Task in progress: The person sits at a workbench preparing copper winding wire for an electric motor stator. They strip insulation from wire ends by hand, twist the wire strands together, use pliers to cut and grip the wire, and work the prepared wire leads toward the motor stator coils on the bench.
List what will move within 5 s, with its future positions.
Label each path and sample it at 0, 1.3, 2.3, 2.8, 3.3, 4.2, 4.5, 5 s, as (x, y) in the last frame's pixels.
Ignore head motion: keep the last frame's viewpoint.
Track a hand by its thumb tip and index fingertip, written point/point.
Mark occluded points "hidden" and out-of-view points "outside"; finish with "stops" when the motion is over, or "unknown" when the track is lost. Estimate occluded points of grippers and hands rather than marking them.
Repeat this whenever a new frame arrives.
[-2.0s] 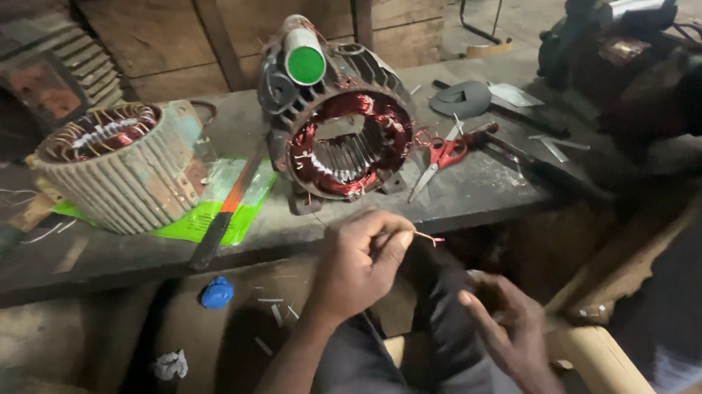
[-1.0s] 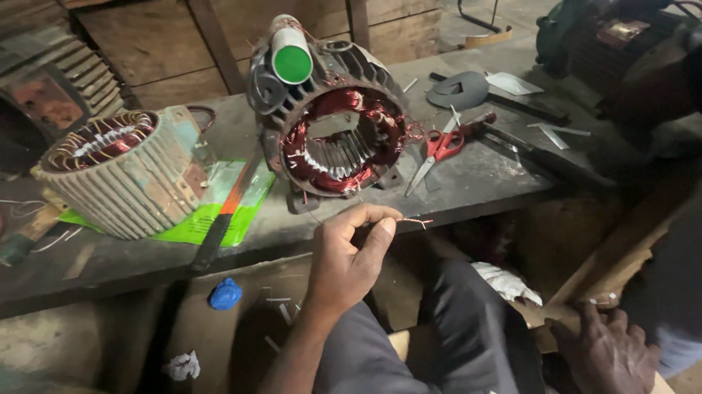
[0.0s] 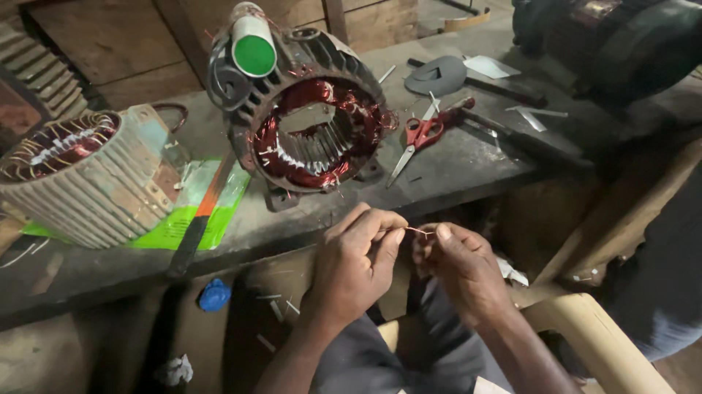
red-handled pliers: hidden (483, 154) (505, 275) (479, 285) (478, 259) (463, 272) (472, 259) (474, 268)
twisted copper wire end: (418, 231) (373, 214) (409, 252) (408, 239) (398, 229) (411, 222) (396, 224) (408, 222)
thin copper wire lead: hidden (268, 208) (290, 217) (290, 218) (290, 218) (288, 214) (293, 217) (293, 218)
left hand: (399, 229)/(399, 225) (351, 216)/(348, 211) (397, 241)/(396, 237) (385, 234)/(392, 230) (379, 226)/(378, 223) (378, 217)/(379, 212) (382, 218)/(381, 213) (384, 218)/(382, 216)
right hand: (447, 234)/(424, 238) (485, 205)/(485, 183) (520, 276)/(502, 268) (475, 325)/(484, 282) (479, 285)/(495, 254) (464, 312)/(468, 281) (477, 302)/(483, 271) (477, 303)/(489, 274)

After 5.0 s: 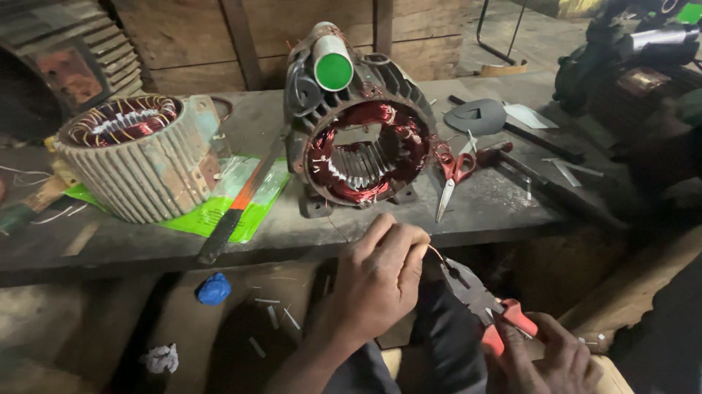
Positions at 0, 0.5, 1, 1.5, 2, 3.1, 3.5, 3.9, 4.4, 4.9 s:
red-handled pliers: (490, 311) (474, 323) (440, 329) (442, 325) (412, 328) (413, 307) (414, 310) (421, 311) (456, 323) (468, 277)
twisted copper wire end: (437, 253) (434, 252) (392, 279) (406, 286) (409, 271) (420, 284) (419, 285) (419, 287) (427, 285) (427, 298)
thin copper wire lead: (336, 229) hidden hidden hidden hidden hidden hidden hidden (348, 262) (354, 262)
left hand: (423, 245)/(422, 243) (423, 246)/(422, 241) (372, 271)/(372, 267) (385, 284)/(383, 281) (399, 273)/(395, 269) (397, 292)/(379, 286) (398, 291)/(384, 291) (398, 293)/(387, 287) (406, 293)/(408, 288) (418, 300)/(420, 293)
right hand: (489, 347)/(505, 320) (472, 364)/(472, 336) (432, 339)/(430, 327) (400, 337)/(402, 321) (372, 333)/(377, 313) (409, 324)/(424, 300) (414, 326)/(416, 312) (429, 332)/(434, 307) (449, 351)/(431, 342) (442, 301)/(430, 300)

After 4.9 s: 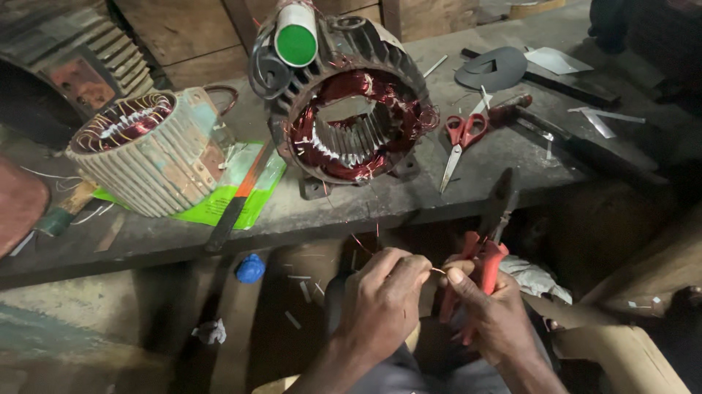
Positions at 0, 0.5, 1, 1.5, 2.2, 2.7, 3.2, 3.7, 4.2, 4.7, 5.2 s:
red-handled pliers: (486, 246) (483, 249) (530, 276) (540, 284) (488, 385) (472, 379) (491, 372) (539, 323) (483, 329) (459, 345) (447, 347)
twisted copper wire end: (438, 270) (436, 273) (491, 290) (503, 295) hidden hidden hidden hidden hidden (368, 318) (380, 321)
left hand: (424, 274)/(426, 267) (419, 273)/(419, 271) (346, 228)/(362, 217) (384, 267)/(392, 250) outside/(447, 381) (441, 383)/(442, 386) (406, 347)/(409, 343) (393, 332)/(393, 332) (389, 329)/(388, 327) (372, 323)/(374, 323) (381, 330)/(383, 324)
right hand: (457, 272)/(446, 271) (455, 278)/(448, 281) (507, 293)/(498, 298) (519, 298)/(509, 295) (468, 392)/(483, 359) (466, 393)/(467, 372) (505, 353)/(486, 341) (527, 326)/(511, 324) (485, 368)/(487, 340) (471, 375)/(467, 343) (459, 378)/(449, 343)

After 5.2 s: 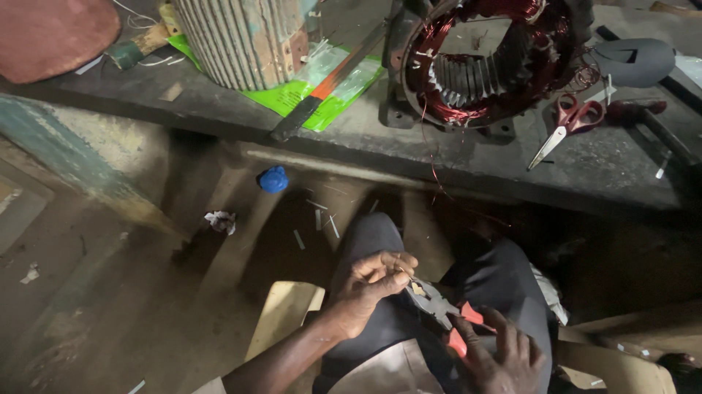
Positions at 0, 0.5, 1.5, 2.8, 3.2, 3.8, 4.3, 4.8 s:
twisted copper wire end: (405, 271) (405, 276) (406, 279) (406, 284) (406, 280) (407, 281) (407, 285) (388, 256)
left hand: (403, 280)/(406, 275) (402, 276)/(399, 273) (401, 280)/(399, 277) (400, 273)/(397, 278) (400, 273)/(397, 278) (398, 271)/(396, 277) (398, 272)/(397, 283) (380, 259)/(378, 256)
right hand: (452, 348)/(457, 316) (456, 347)/(463, 318) (457, 359)/(457, 325) (454, 334)/(464, 313) (455, 328)/(463, 317) (458, 341)/(463, 320) stops

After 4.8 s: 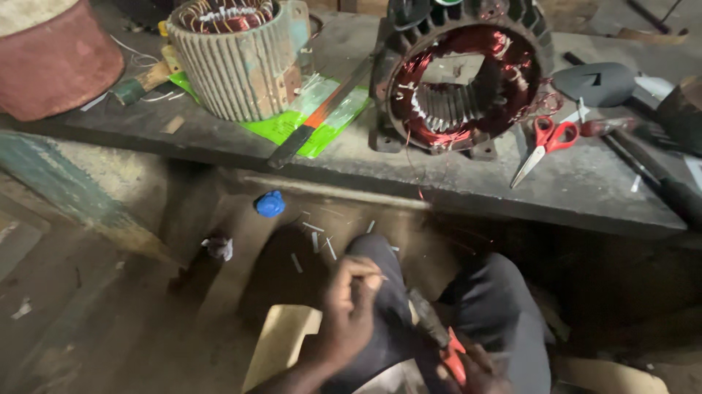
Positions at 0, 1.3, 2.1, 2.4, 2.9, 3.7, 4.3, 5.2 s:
red-handled pliers: (444, 339) (647, 168) stops
thin copper wire lead: (421, 193) (392, 178) hidden hidden hidden hidden hidden (355, 153)
thin copper wire lead: hidden (452, 176) hidden hidden hidden hidden (464, 189) hidden
left hand: (375, 279)/(373, 277) (385, 166)/(398, 147) (443, 176)/(441, 174) (406, 197)/(417, 189) (310, 128)/(324, 121) (411, 234)/(418, 207) (461, 247)/(487, 212) (408, 323)/(411, 319)
right hand: (455, 359)/(451, 341) (464, 211)/(451, 197) (486, 221)/(472, 227) (518, 259)/(502, 254) (534, 269)/(533, 254) (482, 261)/(477, 216) (549, 242)/(552, 237) (438, 339)/(437, 314)

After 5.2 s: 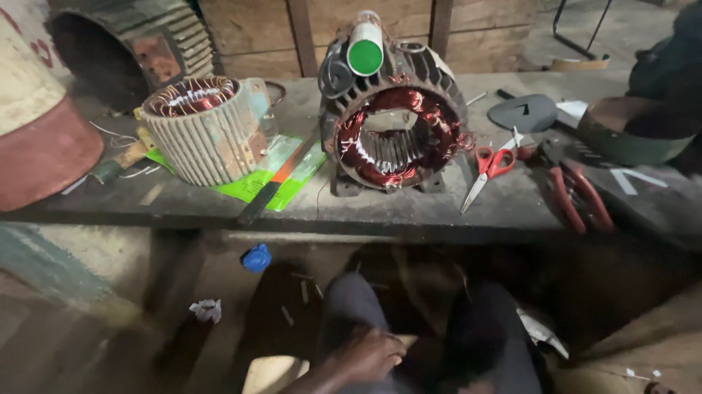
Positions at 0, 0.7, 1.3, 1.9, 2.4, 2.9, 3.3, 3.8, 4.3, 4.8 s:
thin copper wire lead: (319, 199) (319, 199) (319, 199) (319, 199) (324, 197) (385, 138) (370, 135) (354, 155) (363, 159) (377, 169)
thin copper wire lead: hidden hidden (437, 193) (416, 199) hidden hidden hidden hidden hidden (423, 200)
left hand: (400, 361)/(403, 356) (432, 256)/(442, 233) (414, 194)/(425, 195) (409, 208)/(414, 208) (339, 199)/(329, 179) (368, 150)/(370, 154) (324, 123)/(337, 120) (328, 130)/(351, 125) (345, 153)/(362, 140) (364, 172)/(375, 164)
right hand: (434, 374)/(430, 348) (480, 259)/(469, 237) (461, 213)/(456, 198) (432, 221)/(422, 190) (410, 224)/(408, 204) (419, 124)/(426, 107) (390, 153)/(413, 149) (383, 175)/(373, 165) (380, 171)/(383, 161) (381, 173)/(382, 147)

